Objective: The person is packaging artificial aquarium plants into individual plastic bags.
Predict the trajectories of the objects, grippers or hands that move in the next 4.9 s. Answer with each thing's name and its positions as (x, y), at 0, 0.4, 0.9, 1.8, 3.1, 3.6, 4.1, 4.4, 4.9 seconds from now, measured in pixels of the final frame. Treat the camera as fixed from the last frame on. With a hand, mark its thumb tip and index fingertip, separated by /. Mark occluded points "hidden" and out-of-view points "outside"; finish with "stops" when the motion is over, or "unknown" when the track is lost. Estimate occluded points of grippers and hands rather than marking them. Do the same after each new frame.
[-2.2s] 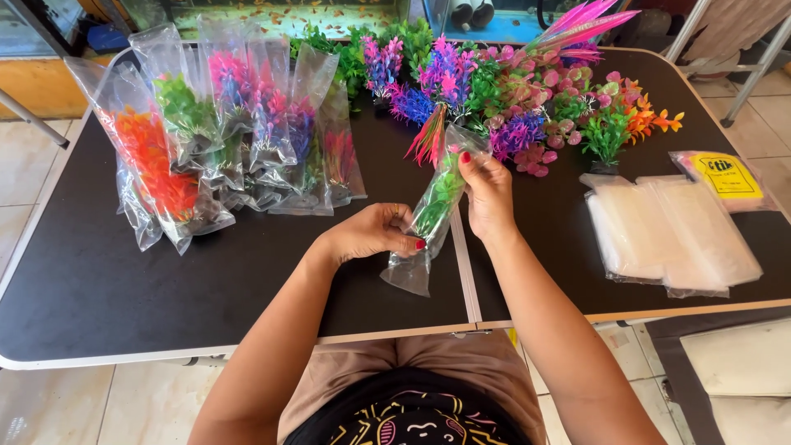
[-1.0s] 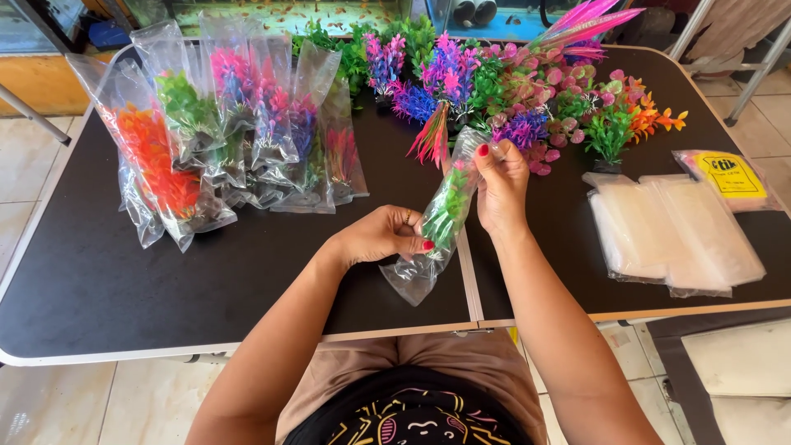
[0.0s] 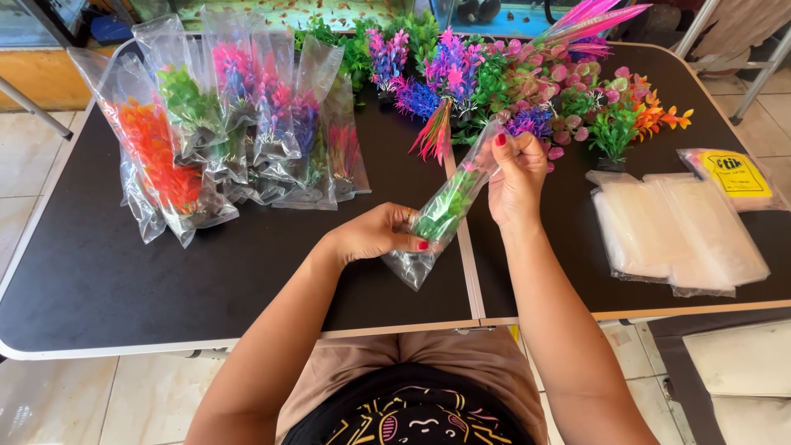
green plant in clear bag: (445, 208) (443, 212) (443, 226) (387, 185) (376, 221) (392, 207) (401, 214) (392, 208) (441, 143)
left hand: (438, 248)/(436, 242) (439, 255)/(442, 247) (441, 249)/(436, 238) (380, 154)/(382, 156) (377, 150)/(368, 169) (347, 136)/(367, 151) (388, 163)/(390, 178) (373, 154)/(362, 159) (424, 213)/(422, 185)
right hand: (499, 134)/(509, 151) (501, 135)/(511, 149) (490, 141)/(504, 152) (399, 237)/(401, 215) (404, 247)/(387, 241) (396, 259)/(396, 238) (403, 218)/(398, 213) (398, 251)/(392, 233) (422, 189)/(425, 169)

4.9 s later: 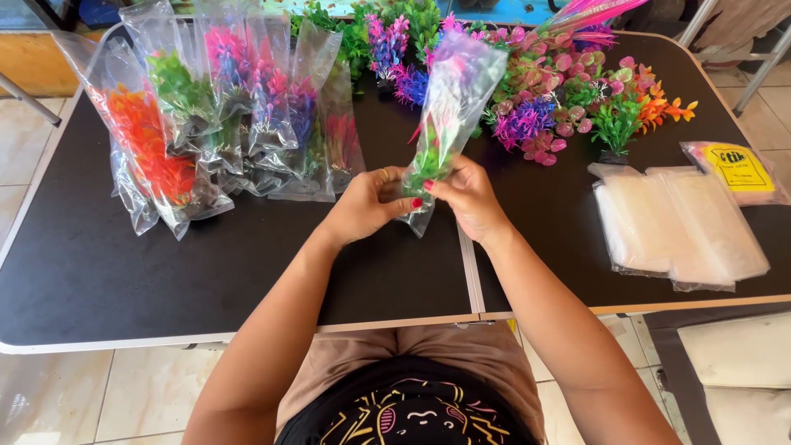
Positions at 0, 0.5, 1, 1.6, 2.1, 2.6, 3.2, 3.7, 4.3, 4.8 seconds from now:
green plant in clear bag: (442, 133) (455, 184) (449, 175) (449, 168) (430, 171) (423, 175) (422, 176) (421, 174) (218, 27) (201, 46)
left hand: (424, 206)/(422, 177) (424, 251)/(416, 235) (402, 236)/(400, 219) (390, 224)/(390, 211) (371, 210)/(371, 196) (364, 209)/(356, 189) (365, 201)/(361, 185) (357, 200)/(353, 185) (218, 85)/(217, 104) (195, 89)/(181, 101)
right hand: (422, 180)/(425, 160) (505, 125)/(500, 123) (526, 120)/(526, 118) (573, 116)/(547, 124) (513, 148)/(504, 122) (503, 142)/(502, 140) (502, 129)/(491, 141) (506, 127)/(504, 140) (475, 142)/(471, 148) (435, 177)/(431, 180)

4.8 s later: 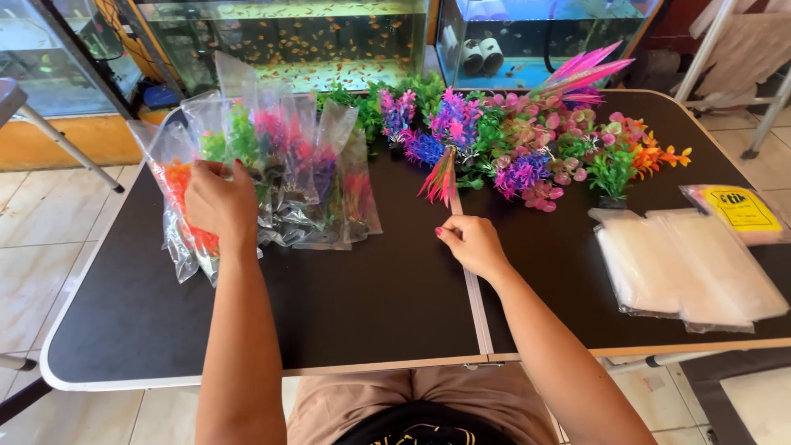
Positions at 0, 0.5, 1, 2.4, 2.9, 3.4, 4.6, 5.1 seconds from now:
clear plastic bag: hidden hidden hidden (683, 264) (650, 226) (440, 234) (436, 287) (426, 279)
left hand: (236, 164)/(224, 174) (258, 157)/(229, 147) (409, 210)/(406, 191) (443, 250)/(434, 224) (439, 247)/(438, 233) (394, 208)/(414, 207) (422, 227)/(419, 224) (438, 247)/(432, 241)
right hand: (442, 231)/(440, 234) (440, 237)/(437, 239) (447, 234)/(445, 235) (686, 266)/(680, 264) (680, 212)/(668, 213) (430, 188)/(437, 198) (423, 224)/(425, 219) (440, 209)/(445, 217)

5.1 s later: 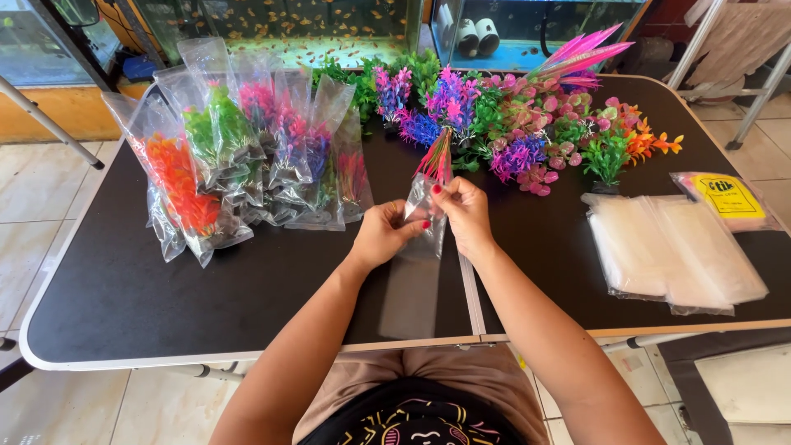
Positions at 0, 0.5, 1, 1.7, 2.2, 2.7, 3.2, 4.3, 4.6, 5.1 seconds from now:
clear plastic bag: (417, 256) (410, 251) (408, 246) (421, 228) (430, 212) (430, 205) (435, 179) (439, 184) (422, 206) (414, 239)
left hand: (429, 224)/(423, 218) (427, 226)/(422, 223) (423, 217)/(417, 206) (422, 224)/(417, 222) (417, 234)/(416, 232) (418, 228)/(417, 224) (412, 221)/(412, 223) (423, 229)/(410, 236) (409, 203)/(405, 210) (420, 218)/(402, 222)
right hand: (432, 187)/(437, 195) (440, 176)/(438, 169) (417, 206)/(424, 206) (418, 199)/(419, 198) (423, 190)/(420, 189) (413, 210)/(418, 192) (420, 193)/(422, 191) (431, 183)/(428, 192) (410, 211)/(410, 206) (419, 196)/(420, 205)

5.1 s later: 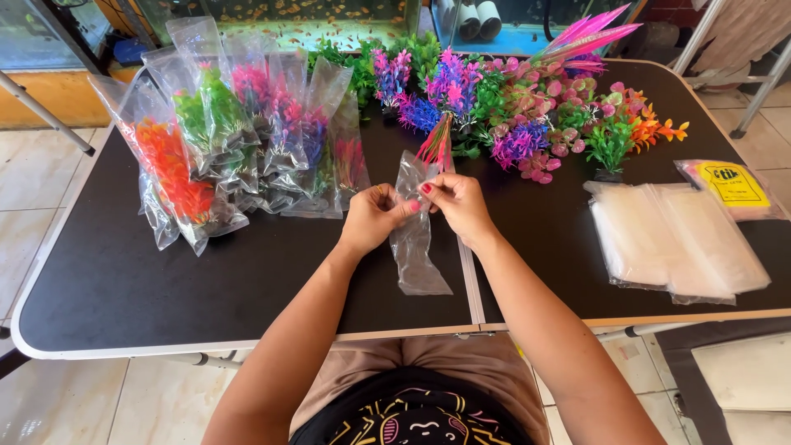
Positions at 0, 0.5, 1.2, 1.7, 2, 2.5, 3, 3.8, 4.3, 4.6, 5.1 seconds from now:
clear plastic bag: (414, 227) (407, 247) (402, 243) (411, 242) (397, 248) (396, 261) (393, 251) (414, 262) (397, 242) (412, 242) (412, 254)
pink and green spiky plant: (438, 141) (438, 141) (438, 141) (435, 141) (464, 137) (459, 133) (407, 158) (426, 155) (444, 149) (431, 150) (438, 158)
left hand: (420, 206)/(403, 210) (414, 194)/(404, 206) (404, 189)/(399, 189) (408, 192)/(401, 193) (409, 195)/(404, 196) (420, 207)/(414, 204) (409, 197)/(401, 193) (419, 205)/(412, 203) (402, 190)/(389, 181) (401, 186)/(399, 187) (410, 193)/(402, 190)
right hand: (419, 184)/(421, 193) (415, 191)/(421, 194) (426, 167)/(420, 163) (446, 152)/(450, 156) (477, 138)/(477, 135) (475, 138)/(471, 133) (434, 157)/(427, 161) (412, 179)/(409, 168) (431, 159)/(428, 162) (411, 184)/(419, 163) (411, 186)/(419, 175)

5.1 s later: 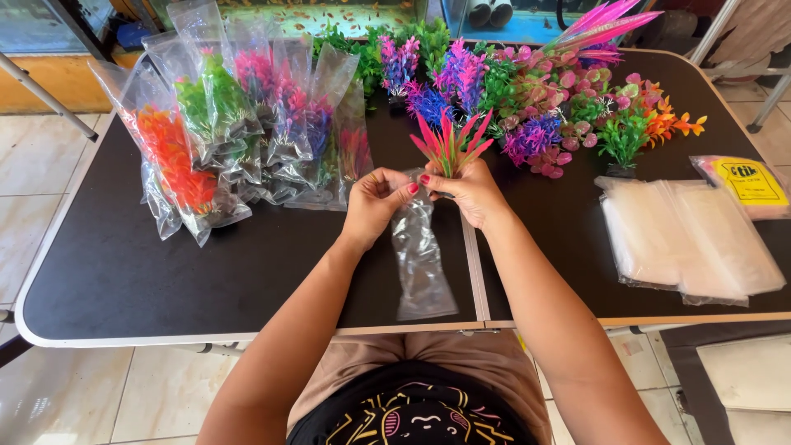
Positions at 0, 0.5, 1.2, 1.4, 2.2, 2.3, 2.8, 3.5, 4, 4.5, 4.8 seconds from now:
clear plastic bag: (419, 247) (423, 245) (410, 251) (408, 251) (395, 255) (395, 254) (395, 257) (445, 253) (405, 253) (414, 249) (424, 258)
pink and green spiky plant: (449, 150) (496, 127) (460, 151) (455, 152) (437, 151) (435, 150) (430, 153) (397, 160) (402, 152) (407, 152) (410, 156)
left hand: (419, 185)/(410, 181) (415, 180)/(410, 183) (422, 189)/(412, 182) (422, 192)/(411, 184) (418, 186)/(413, 177) (420, 190)/(414, 177) (421, 190)/(413, 168) (407, 175)/(400, 196) (412, 178)/(407, 187) (409, 176)/(409, 188) (411, 180)/(403, 185)
right hand: (419, 178)/(427, 166) (471, 129)/(455, 120) (422, 162)/(434, 150) (417, 165)/(430, 153) (420, 164)/(426, 163) (415, 166)/(424, 161) (406, 172)/(411, 167) (415, 177)/(422, 174) (419, 169)/(425, 169) (426, 164)/(432, 167) (423, 163)/(430, 168)

